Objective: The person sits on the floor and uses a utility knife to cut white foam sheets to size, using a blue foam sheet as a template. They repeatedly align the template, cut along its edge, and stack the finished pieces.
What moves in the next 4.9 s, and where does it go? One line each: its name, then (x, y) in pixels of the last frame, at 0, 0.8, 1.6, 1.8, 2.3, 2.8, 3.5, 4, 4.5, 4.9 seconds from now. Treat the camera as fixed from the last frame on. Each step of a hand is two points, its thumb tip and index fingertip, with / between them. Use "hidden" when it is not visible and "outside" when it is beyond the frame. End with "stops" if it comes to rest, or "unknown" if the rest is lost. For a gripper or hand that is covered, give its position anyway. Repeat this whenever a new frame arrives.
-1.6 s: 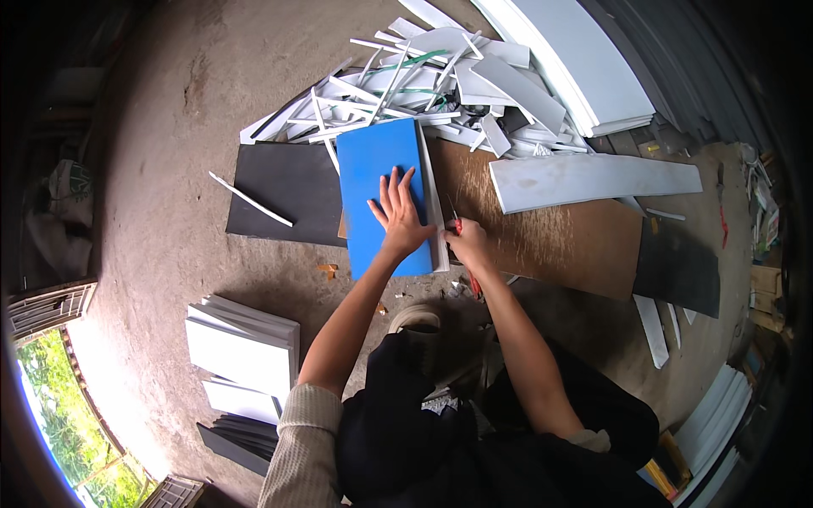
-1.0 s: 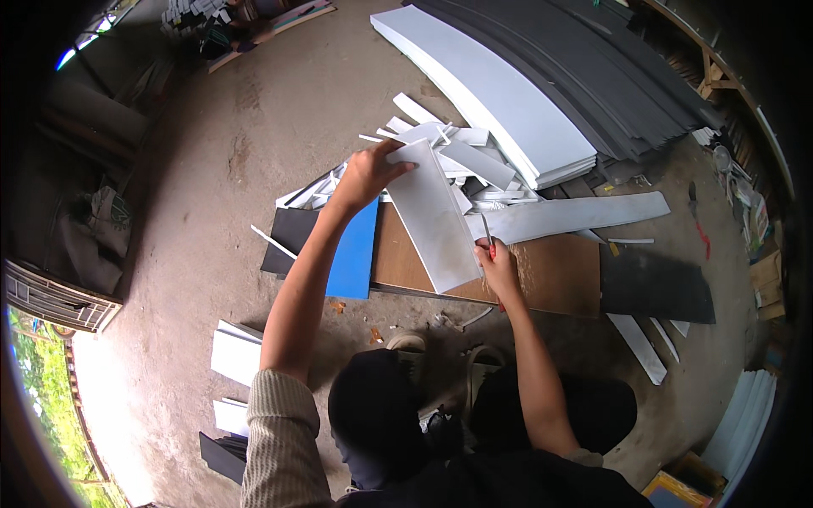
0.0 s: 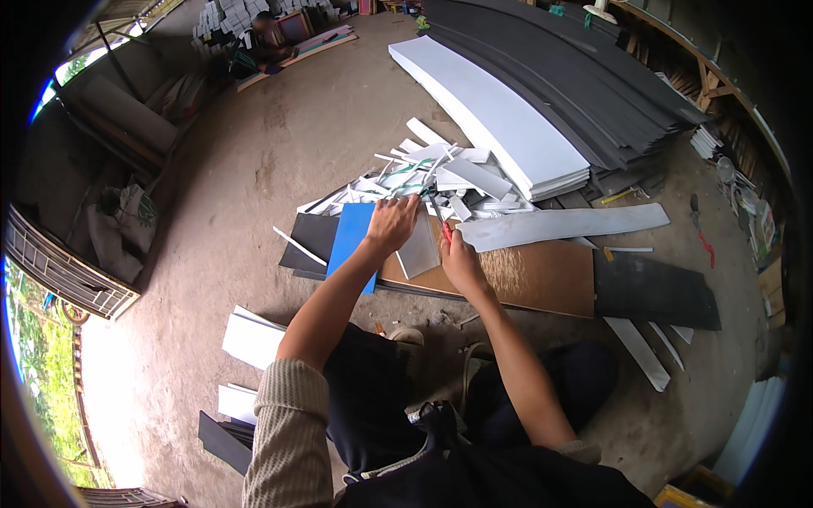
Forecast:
red utility knife: (447, 234) (434, 230) (433, 222) (430, 231) (444, 229) (433, 229) (439, 226) (439, 233) stops
left hand: (416, 213)/(415, 197) (415, 210)/(415, 201) (415, 218)/(411, 197) (408, 216)/(407, 198) (413, 212)/(412, 200) (414, 213)/(412, 196) (417, 217)/(417, 203) (418, 221)/(419, 200) (428, 225)/(425, 206) (428, 216)/(424, 209)

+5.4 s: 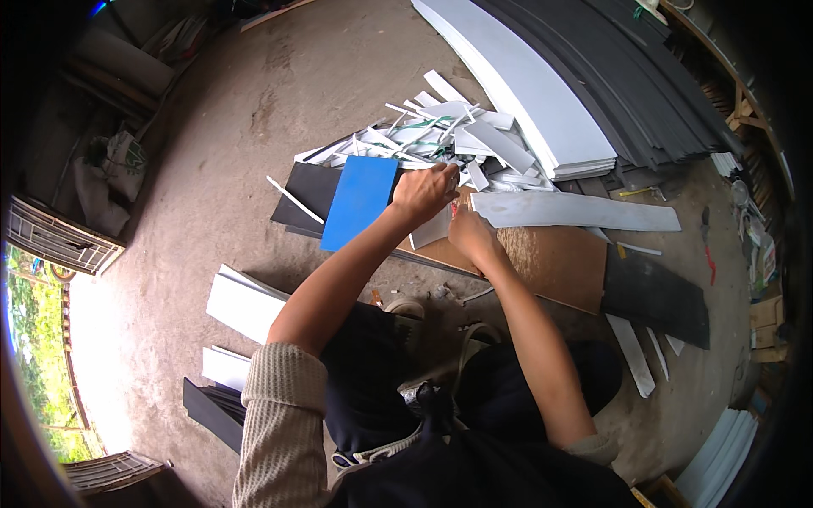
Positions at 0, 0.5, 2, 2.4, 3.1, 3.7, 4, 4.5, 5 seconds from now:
red utility knife: (455, 211) (453, 216) (460, 241) (456, 241) (456, 257) (483, 255) stops
small white foam rectangle: (432, 226) (429, 226) (436, 223) (430, 223) (415, 207) (403, 139) (429, 124) (340, 148) (210, 339)
left hand: (456, 190)/(447, 178) (453, 190)/(442, 180) (463, 193)/(454, 177) (456, 194)/(452, 183) (424, 173)/(414, 163) (377, 164)/(365, 155) (440, 176)/(407, 140) (366, 205)/(345, 184) (258, 361)/(239, 364)
right hand: (455, 216)/(461, 219) (454, 225)/(461, 223) (459, 248)/(467, 247) (456, 252)/(463, 249) (456, 265)/(465, 263) (480, 216)/(485, 213) (478, 176)/(470, 187) (395, 193)/(394, 188) (261, 335)/(258, 332)

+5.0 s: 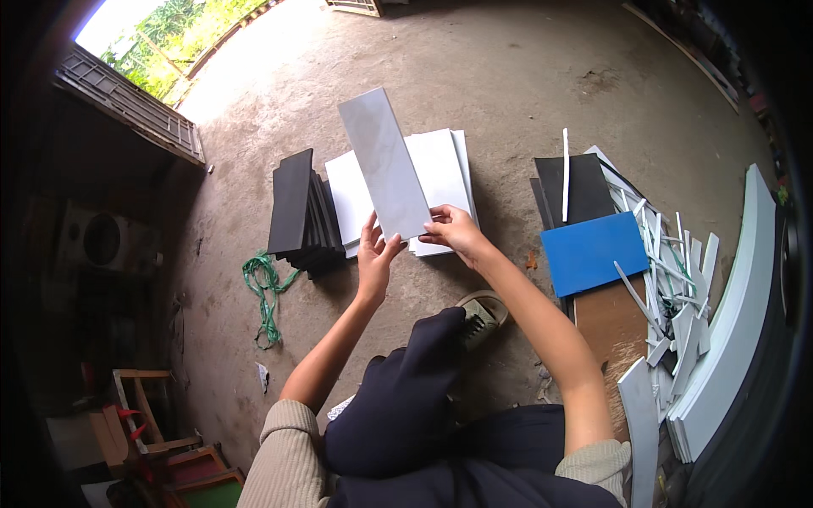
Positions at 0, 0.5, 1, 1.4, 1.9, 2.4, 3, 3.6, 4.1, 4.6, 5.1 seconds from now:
blue foam template sheet: (594, 253) (594, 253) (594, 253) (594, 253) (594, 253) (594, 253) (594, 253) (594, 253) (604, 175) (592, 311) (592, 308)
red utility knife: (594, 399) (594, 399) (594, 399) (594, 399) (595, 390) (597, 454) (617, 480) (623, 355) (621, 358) (634, 391) (626, 396)
small white foam rectangle: (386, 165) (356, 202) stops
long white foam strip: (642, 429) (642, 429) (642, 429) (642, 429) (642, 429) (628, 445) (634, 412) (596, 373) (602, 374) (626, 427) (632, 426)
left hand: (400, 236)/(380, 212) (362, 247)/(353, 240) (372, 230)/(354, 221) (539, 256)/(546, 234) (595, 323)/(604, 315) (629, 385)/(640, 355) (617, 339)/(618, 338) (536, 251)/(529, 251) (536, 144)/(533, 147) (571, 244)/(566, 248) (557, 259)/(560, 249)
right hand: (429, 224)/(429, 216) (388, 243)/(391, 233) (394, 237)/(386, 226) (624, 290)/(622, 280) (584, 394)/(601, 391) (589, 453)/(599, 455) (628, 478)/(632, 480) (618, 356)/(624, 355) (622, 355)/(623, 354) (631, 390)/(640, 393) (612, 360)/(627, 362)

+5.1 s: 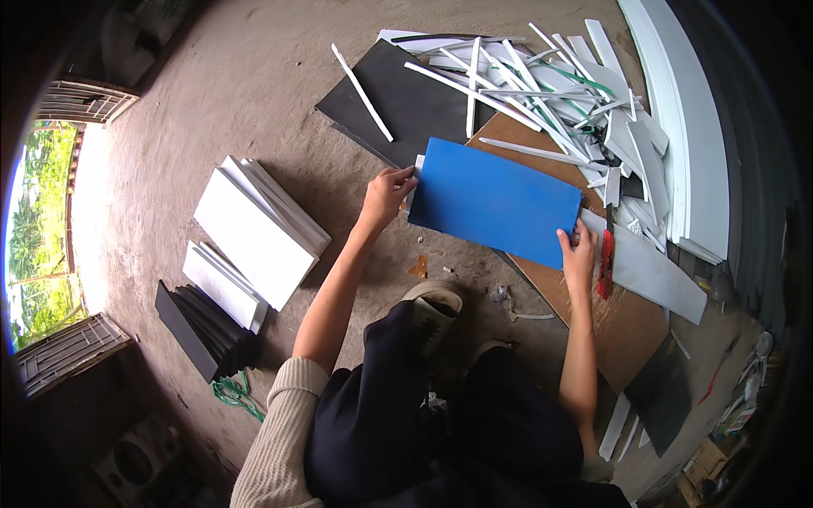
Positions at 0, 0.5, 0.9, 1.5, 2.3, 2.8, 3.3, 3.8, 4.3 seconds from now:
red utility knife: (606, 257) (606, 257) (606, 257) (606, 257) (599, 232) (563, 219) (557, 249) (547, 291) (556, 247)
left hand: (415, 184)/(411, 169) (415, 190)/(415, 167) (414, 190)/(415, 167) (403, 190)/(403, 168) (530, 254)/(551, 197) stops
right hand: (562, 232)/(581, 219) (552, 227)/(574, 212) (552, 228)/(572, 211) (556, 226)/(561, 226) (587, 235)/(598, 233) (559, 230)/(563, 224) (556, 228)/(554, 228) (544, 283)/(547, 278) (556, 215)/(559, 217)

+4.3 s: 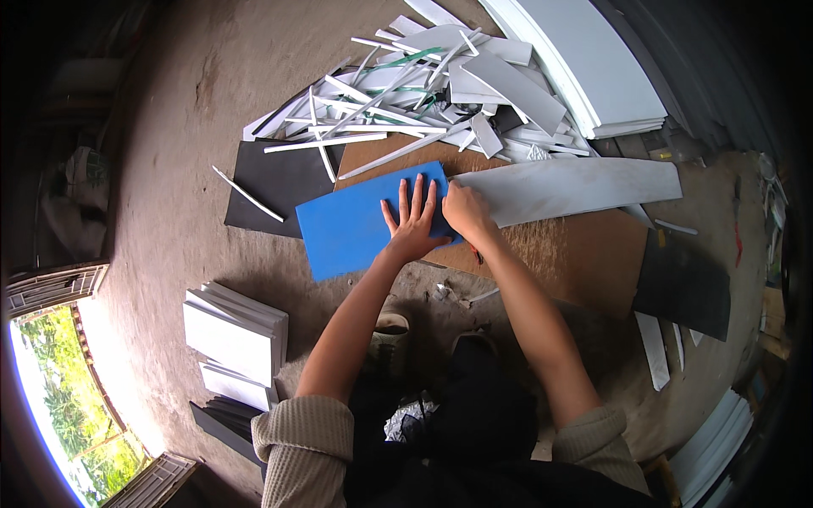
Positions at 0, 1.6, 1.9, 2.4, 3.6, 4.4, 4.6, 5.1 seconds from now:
blue foam template sheet: (376, 221) (322, 191) (314, 188) (329, 190) (383, 246) (338, 191) (336, 185) (366, 256)
red utility knife: (462, 222) (500, 190) (509, 195) (508, 216) stops
white foam rectangle with ragged edge: hidden (378, 233) (378, 233) (378, 233) (368, 203) (346, 143) (364, 146) (401, 238)
right hand: (448, 194)/(456, 193) (497, 189)/(504, 186) (504, 200)/(517, 188) (394, 188)/(403, 171) (455, 232)/(462, 206) (444, 204)/(443, 196) (429, 224)/(430, 220) (457, 229)/(455, 222)

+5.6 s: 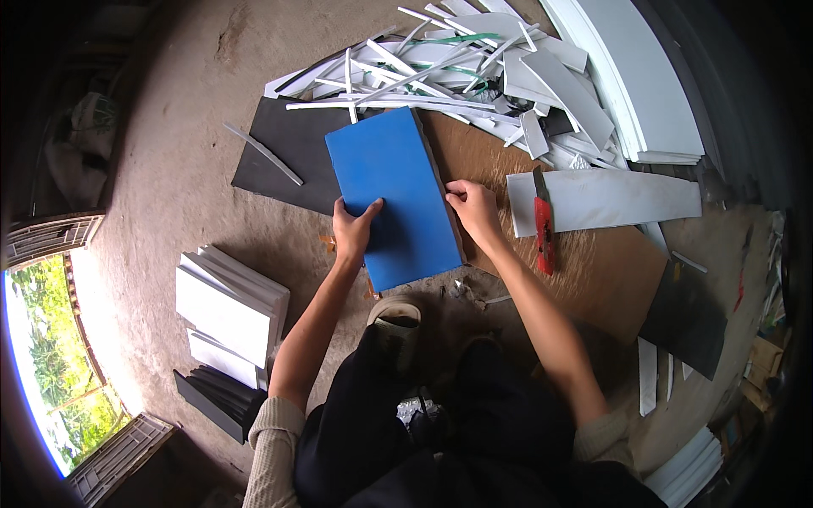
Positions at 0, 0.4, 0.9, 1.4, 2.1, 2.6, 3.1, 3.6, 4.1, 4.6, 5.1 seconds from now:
red utility knife: (544, 225) (544, 225) (544, 225) (544, 225) (496, 166) (449, 171) (482, 267) (491, 309) (446, 166) (488, 288) (486, 240)
left hand: (380, 201)/(355, 195) (379, 201)/(351, 194) (380, 199)/(353, 191) (379, 203)/(337, 192) (420, 232)/(405, 146) unknown
right hand: (451, 195)/(451, 187) (447, 194)/(449, 185) (447, 194)/(449, 183) (460, 193)/(462, 184) (488, 165)/(498, 161) (419, 129)/(430, 129) (455, 228)/(466, 227) (473, 279)/(481, 270) (418, 126)/(429, 123) (464, 252)/(474, 246) (467, 213)/(478, 213)

